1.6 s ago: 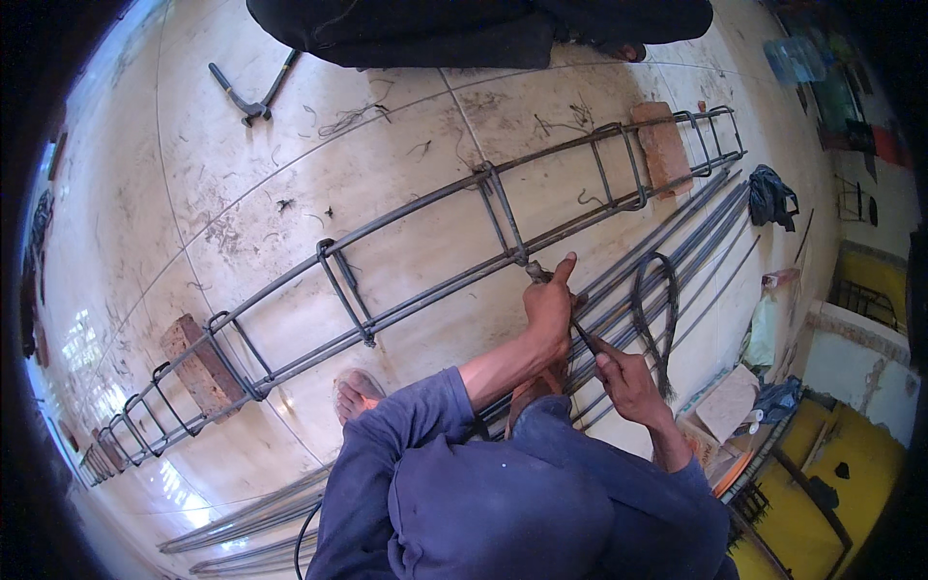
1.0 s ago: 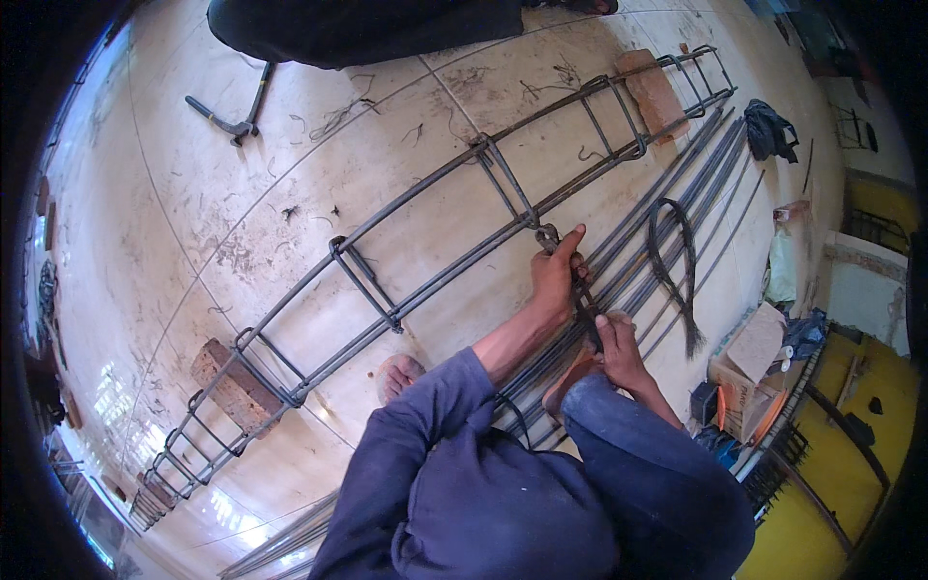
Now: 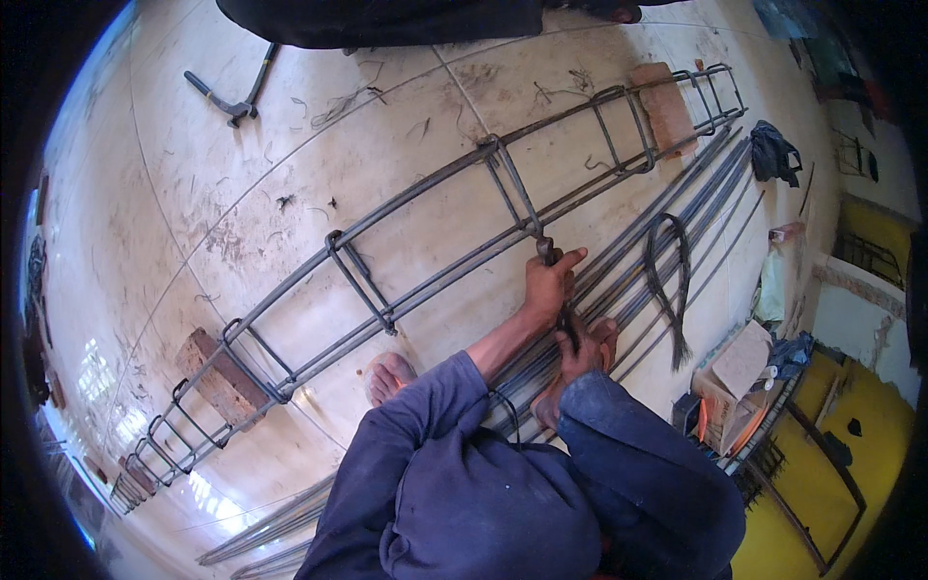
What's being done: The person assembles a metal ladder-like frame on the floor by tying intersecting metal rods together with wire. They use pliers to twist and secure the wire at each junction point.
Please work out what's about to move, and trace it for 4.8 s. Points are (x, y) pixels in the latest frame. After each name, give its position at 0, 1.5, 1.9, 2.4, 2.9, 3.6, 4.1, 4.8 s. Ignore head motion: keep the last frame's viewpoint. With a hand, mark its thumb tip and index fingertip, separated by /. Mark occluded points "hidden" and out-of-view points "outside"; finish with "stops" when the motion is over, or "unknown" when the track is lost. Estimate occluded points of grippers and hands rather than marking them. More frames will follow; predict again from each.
long dark metal pliers: (561, 294) (592, 285) (588, 293) (591, 293) (587, 293) (578, 301) (569, 307) (577, 288)
left hand: (578, 250)/(557, 267) (591, 235)/(593, 241) (586, 230)/(589, 245) (592, 237)/(587, 247) (591, 243)/(588, 253) (589, 251)/(571, 265) (574, 243)/(564, 259) (580, 240)/(580, 242)
right hand: (555, 330)/(567, 310) (616, 325)/(618, 319) (621, 311)/(598, 338) (605, 336)/(614, 307) (600, 334)/(603, 319) (599, 329)/(592, 316) (627, 384)/(613, 374) (593, 335)/(615, 294)

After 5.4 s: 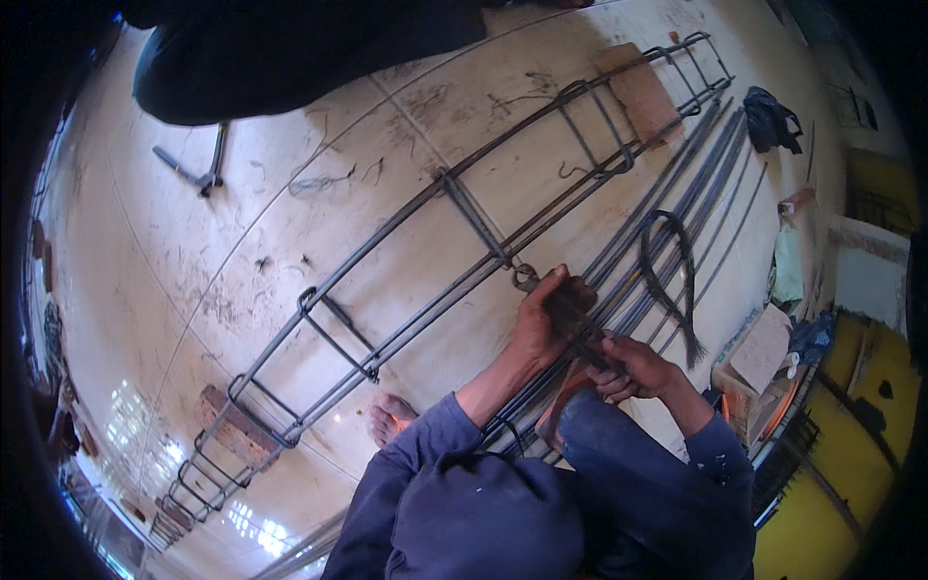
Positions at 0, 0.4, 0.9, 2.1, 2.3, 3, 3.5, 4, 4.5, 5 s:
long dark metal pliers: (568, 319) (575, 320) (575, 315) (565, 324) (558, 319) (562, 319) (548, 309) (577, 312) (585, 299) (571, 307)
left hand: (558, 262)/(559, 280) (562, 254)/(552, 292) (567, 266)/(564, 286) (553, 261)/(554, 277) (550, 260)/(547, 276) (547, 262)/(551, 269) (546, 262)/(547, 268) (562, 249)/(556, 275) (576, 249)/(574, 267) (565, 251)/(557, 279)
right hand: (603, 342)/(590, 370) (603, 356)/(614, 313) (610, 346)/(599, 340) (597, 319)/(570, 351) (580, 347)/(584, 322) (590, 319)/(580, 354) (570, 351)/(579, 318) (607, 315)/(595, 334) (602, 341)/(605, 307) (590, 342)/(590, 312)

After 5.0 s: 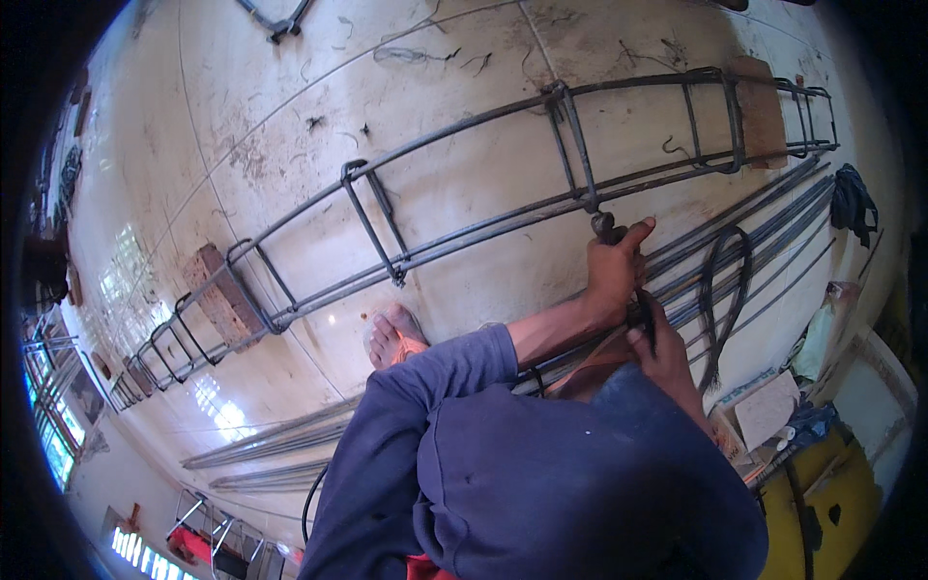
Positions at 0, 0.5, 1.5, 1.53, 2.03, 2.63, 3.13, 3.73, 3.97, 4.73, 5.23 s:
long dark metal pliers: (631, 283) (630, 279) (635, 288) (635, 288) (631, 285) (630, 283) (631, 286) (623, 299) (626, 290) (626, 303) (626, 281)
right hand: (636, 326)/(642, 297) (643, 324)/(632, 310) (637, 333)/(651, 299) (635, 334)/(649, 300) (645, 325)/(639, 310) (651, 309)/(622, 334) (637, 332)/(655, 300) (648, 319)/(619, 338) (628, 337)/(643, 303) (642, 322)/(622, 315) (625, 324)/(645, 294)

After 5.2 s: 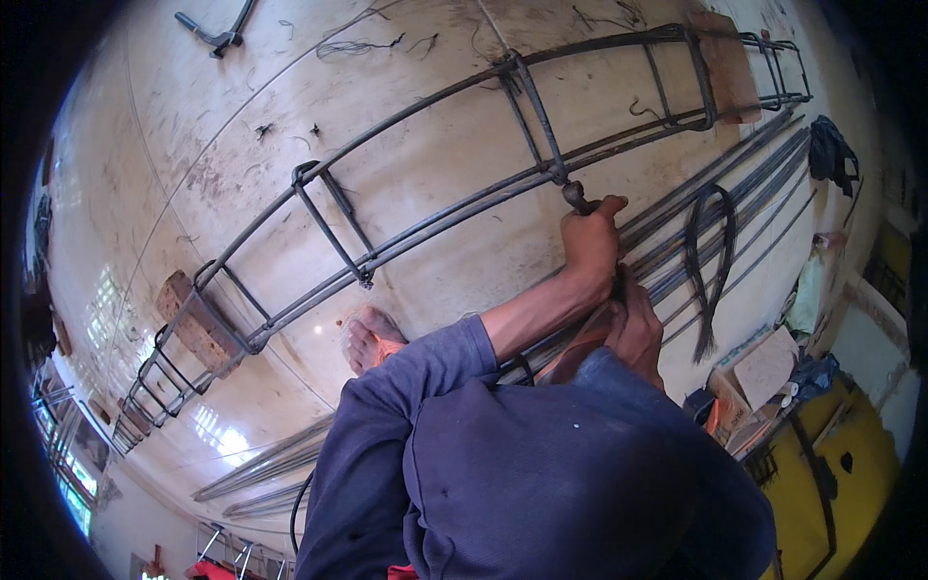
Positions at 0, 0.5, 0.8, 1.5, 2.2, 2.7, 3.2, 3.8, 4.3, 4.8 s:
long dark metal pliers: (606, 254) (595, 270) (601, 260) (614, 272) (607, 261) (598, 259) (590, 263) (559, 257) (610, 252) (638, 257)
left hand: (620, 199)/(618, 220) (620, 206)/(605, 226) (611, 198)/(600, 218) (630, 193)/(616, 218) (619, 204)/(610, 221) (618, 206)/(611, 228) (612, 212)/(595, 235) (558, 211)/(549, 224) (665, 236)/(633, 190) (671, 231)/(652, 205)
right hand: (611, 299)/(628, 265) (615, 293)/(593, 306) (596, 309)/(615, 271) (639, 284)/(619, 286) (635, 280)/(607, 309) (609, 307)/(612, 282) (595, 309)/(598, 285) (571, 315)/(559, 287) (589, 319)/(580, 242) (635, 308)/(647, 278)

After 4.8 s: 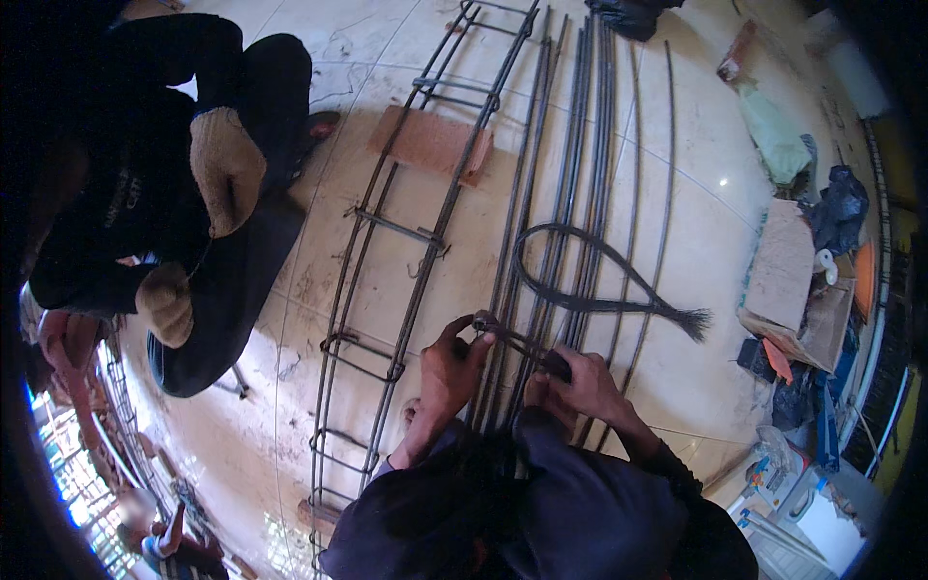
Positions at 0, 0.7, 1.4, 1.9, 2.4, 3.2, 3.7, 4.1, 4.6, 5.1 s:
long dark metal pliers: (522, 345) (627, 263) (492, 321) (476, 277) (477, 276) (489, 282) (581, 176) stops
short piece of tie wire: (477, 335) (424, 374) (374, 386) (342, 393) (343, 383) (360, 348) (400, 276) (405, 271) (488, 261) (508, 264)
left hand: (487, 336)/(472, 325) (393, 336)/(413, 334) (410, 330)/(419, 323) (349, 383)/(376, 375) (347, 382)/(372, 378) (364, 354)/(397, 357) (384, 284)/(428, 287) (356, 257)/(388, 245) (442, 253)/(459, 260) (494, 273)/(488, 301)
right hand: (547, 383)/(548, 349) (620, 305)/(628, 294) (519, 325)/(523, 296) (493, 294)/(502, 283) (490, 289)/(500, 286) (513, 291)/(517, 275) (602, 194)/(601, 167) (449, 285)/(439, 284) (530, 245)/(525, 248) (552, 246)/(550, 246)

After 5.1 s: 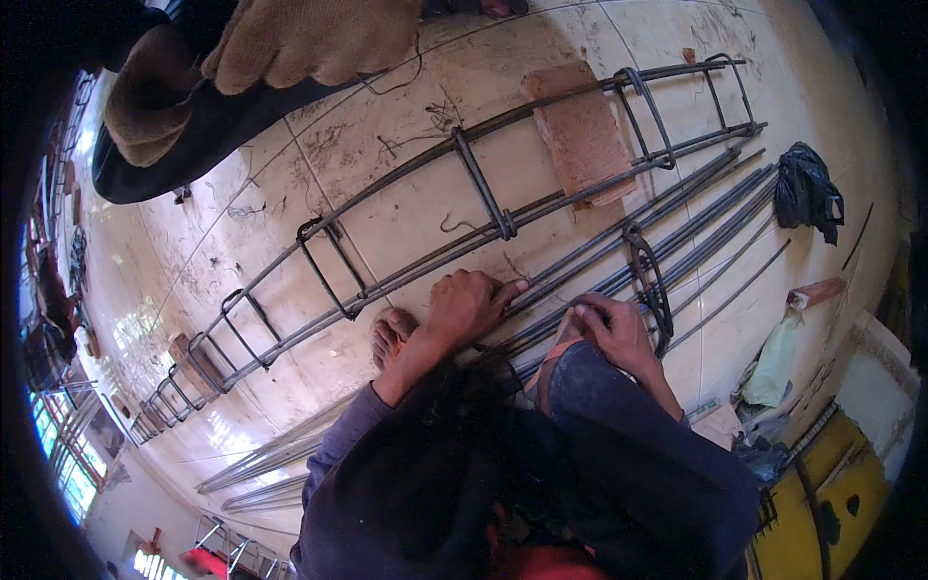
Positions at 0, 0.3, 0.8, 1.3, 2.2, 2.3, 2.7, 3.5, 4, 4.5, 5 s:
short piece of tie wire: (536, 287) (534, 256) (506, 246) (511, 244) (521, 246) (522, 237) (520, 222) (521, 230) (536, 214) (534, 230) (530, 235)
left hand: (521, 289)/(492, 298) (509, 251)/(484, 242) (500, 215)/(493, 225) (509, 211)/(500, 218) (512, 233)/(496, 225) (513, 242)/(497, 229) (518, 239)/(501, 230) (513, 237)/(500, 230) (521, 239)/(509, 230) stops
right hand: (583, 310)/(579, 302) (562, 286)/(565, 277) (523, 278)/(518, 264) (518, 263)/(520, 249) (537, 257)/(541, 252) (534, 235)/(540, 229) (525, 198)/(529, 186) (535, 234)/(522, 206) (542, 247)/(541, 212) (536, 243)/(538, 230) (544, 259)/(542, 243)

